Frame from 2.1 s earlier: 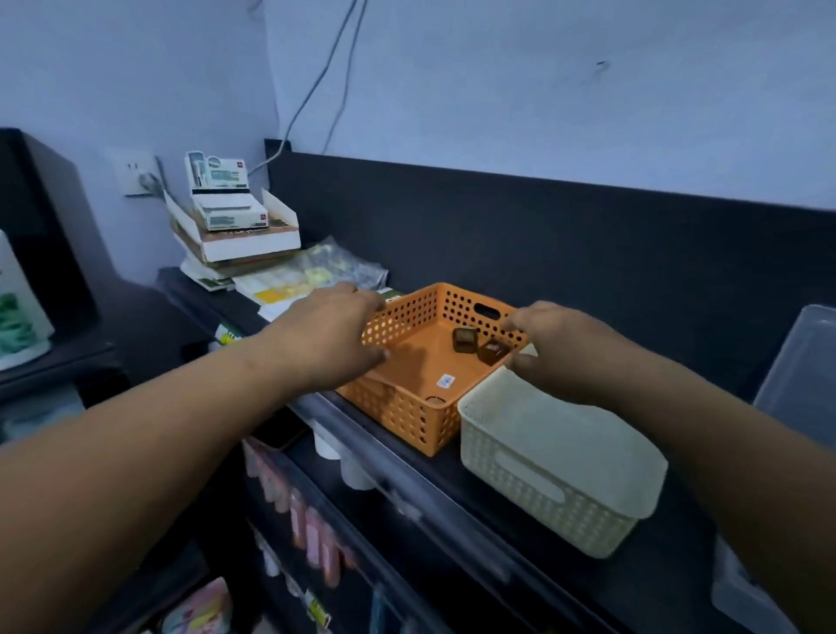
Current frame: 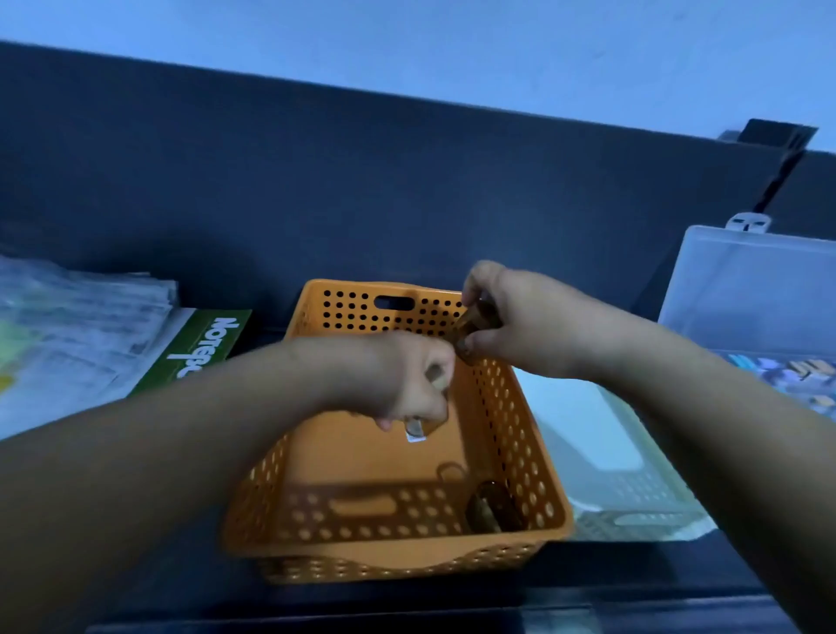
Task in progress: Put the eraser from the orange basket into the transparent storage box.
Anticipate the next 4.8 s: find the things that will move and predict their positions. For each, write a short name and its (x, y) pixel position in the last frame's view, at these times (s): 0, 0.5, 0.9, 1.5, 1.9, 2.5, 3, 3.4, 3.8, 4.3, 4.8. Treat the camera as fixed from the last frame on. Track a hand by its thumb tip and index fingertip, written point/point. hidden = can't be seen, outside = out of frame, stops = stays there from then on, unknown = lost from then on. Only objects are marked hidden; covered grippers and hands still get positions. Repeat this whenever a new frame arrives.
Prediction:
dark brown eraser: (474, 323) (523, 347) (494, 345) (439, 352) (550, 329) outside outside outside outside outside outside
beige eraser: (492, 509) (457, 450) (432, 408) (398, 352) (517, 303) outside outside outside outside outside outside
tan eraser: (430, 396) hidden hidden hidden hidden hidden hidden hidden outside outside outside
right hand: (460, 344)/(466, 308) (507, 358)/(516, 323) (478, 360)/(487, 325) (436, 369)/(411, 339) (547, 348)/(531, 297) outside outside outside outside outside outside

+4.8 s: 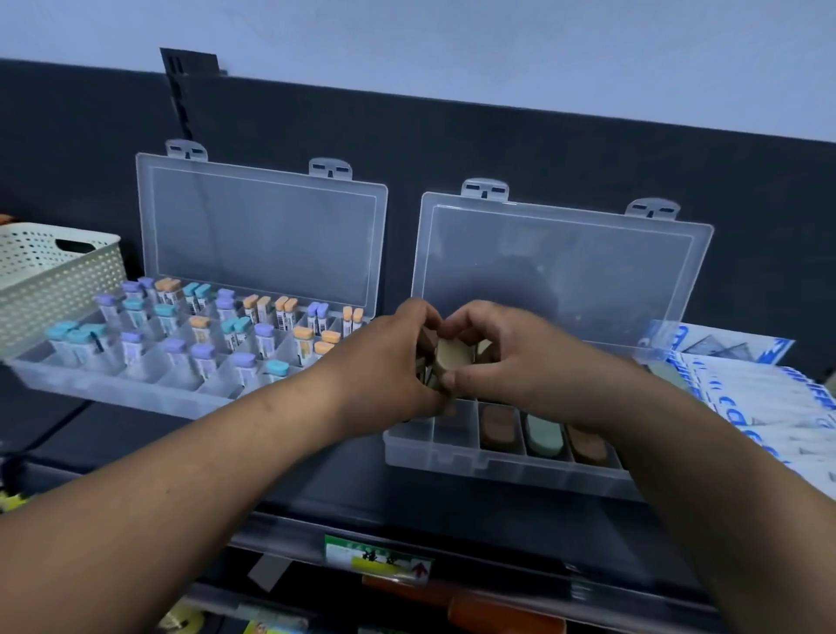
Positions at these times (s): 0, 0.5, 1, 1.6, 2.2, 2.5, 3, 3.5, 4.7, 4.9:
beige eraser: (453, 357) (455, 388) (455, 418) (456, 418) (456, 422) (457, 423) stops
tan eraser: (427, 371) (392, 373) (398, 377) (415, 413) (415, 417) (418, 421) (427, 425) stops
left hand: (461, 401)/(452, 327) (394, 370)/(402, 359) (418, 408)/(423, 355) (427, 417)/(443, 387) (417, 401)/(435, 388) (433, 403)/(421, 395) (439, 404)/(435, 390) (527, 420)/(510, 389) (474, 367)/(451, 363) (469, 366)/(455, 352)
right hand: (435, 379)/(428, 332) (445, 414)/(435, 373) (446, 436)/(438, 385) (451, 434)/(452, 402) (452, 421)/(448, 398) (456, 409)/(458, 398) (468, 418)/(466, 381) (558, 429)/(564, 386) (533, 379)/(545, 365) (522, 376)/(540, 362)

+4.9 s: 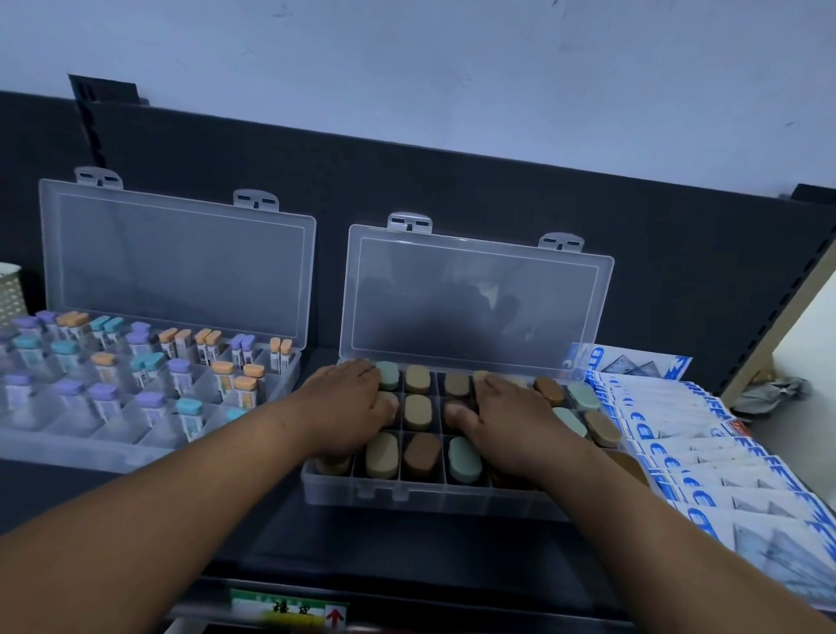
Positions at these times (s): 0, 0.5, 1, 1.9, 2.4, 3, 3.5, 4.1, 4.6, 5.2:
left hand: (394, 394)/(383, 380) (409, 399)/(400, 391) (449, 401)/(442, 364) (467, 417)/(462, 377) (505, 448)/(503, 429) (521, 455)/(514, 421) (477, 432)/(478, 389) (409, 484)/(401, 414) (394, 480)/(391, 423) (355, 475)/(355, 413)
right hand: (447, 403)/(467, 387) (450, 408)/(476, 378) (487, 408)/(514, 390) (569, 415)/(576, 405) (568, 448)/(552, 405) (558, 452)/(557, 440) (621, 458)/(602, 420) (471, 508)/(467, 436) (403, 499)/(391, 442) (406, 493)/(385, 431)

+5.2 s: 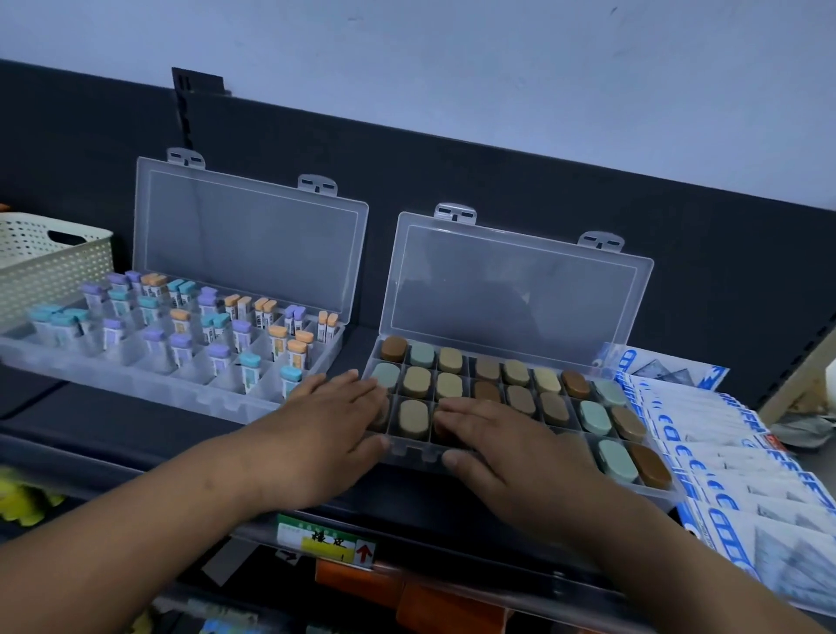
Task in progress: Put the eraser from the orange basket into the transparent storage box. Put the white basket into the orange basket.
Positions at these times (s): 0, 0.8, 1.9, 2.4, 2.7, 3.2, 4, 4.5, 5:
white basket: (43, 264) (43, 264) (43, 264) (43, 264) (43, 264) (27, 290) outside outside outside
left hand: (391, 431)/(394, 380) (381, 415)/(389, 382) (143, 359)/(169, 304) outside outside outside outside outside outside
right hand: (437, 448)/(421, 396) (401, 430)/(405, 380) (144, 380)/(174, 344) outside outside outside outside outside outside

